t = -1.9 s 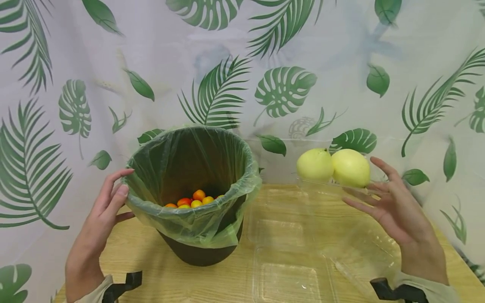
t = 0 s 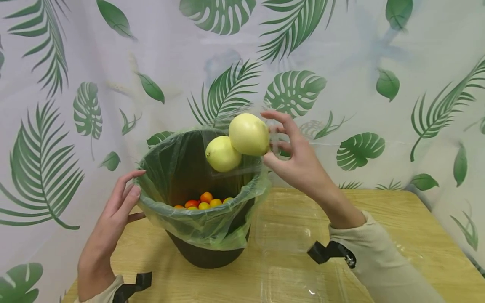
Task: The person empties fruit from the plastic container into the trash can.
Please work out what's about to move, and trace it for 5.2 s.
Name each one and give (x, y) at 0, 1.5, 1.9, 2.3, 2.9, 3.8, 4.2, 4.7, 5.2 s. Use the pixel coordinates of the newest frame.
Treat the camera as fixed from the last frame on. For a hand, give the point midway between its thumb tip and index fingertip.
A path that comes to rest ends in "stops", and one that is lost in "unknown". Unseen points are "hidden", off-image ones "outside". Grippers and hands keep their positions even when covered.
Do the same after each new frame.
clear plastic container: (241, 141) (229, 144) (226, 146) (223, 146) (225, 135) (290, 136) (331, 153) (363, 174) (368, 205)
yellow-green pear: (223, 154) (213, 156) (212, 162) (213, 169) hidden hidden hidden hidden hidden
yellow-green pear: (249, 135) (238, 147) (238, 153) (239, 155) hidden hidden hidden hidden hidden
right hand: (270, 137) (248, 142) (252, 141) (257, 143) (257, 134) (328, 130) (363, 150) (388, 173) (392, 192)

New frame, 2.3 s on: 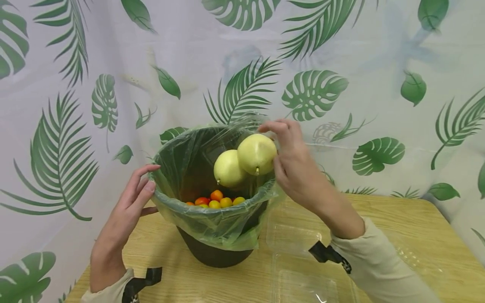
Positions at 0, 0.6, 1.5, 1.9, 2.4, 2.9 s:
clear plastic container: (241, 145) (245, 134) (311, 137) (350, 156) (381, 180) (384, 212)
right hand: (277, 143) (278, 133) (351, 133) (385, 155) (409, 180) (410, 200)

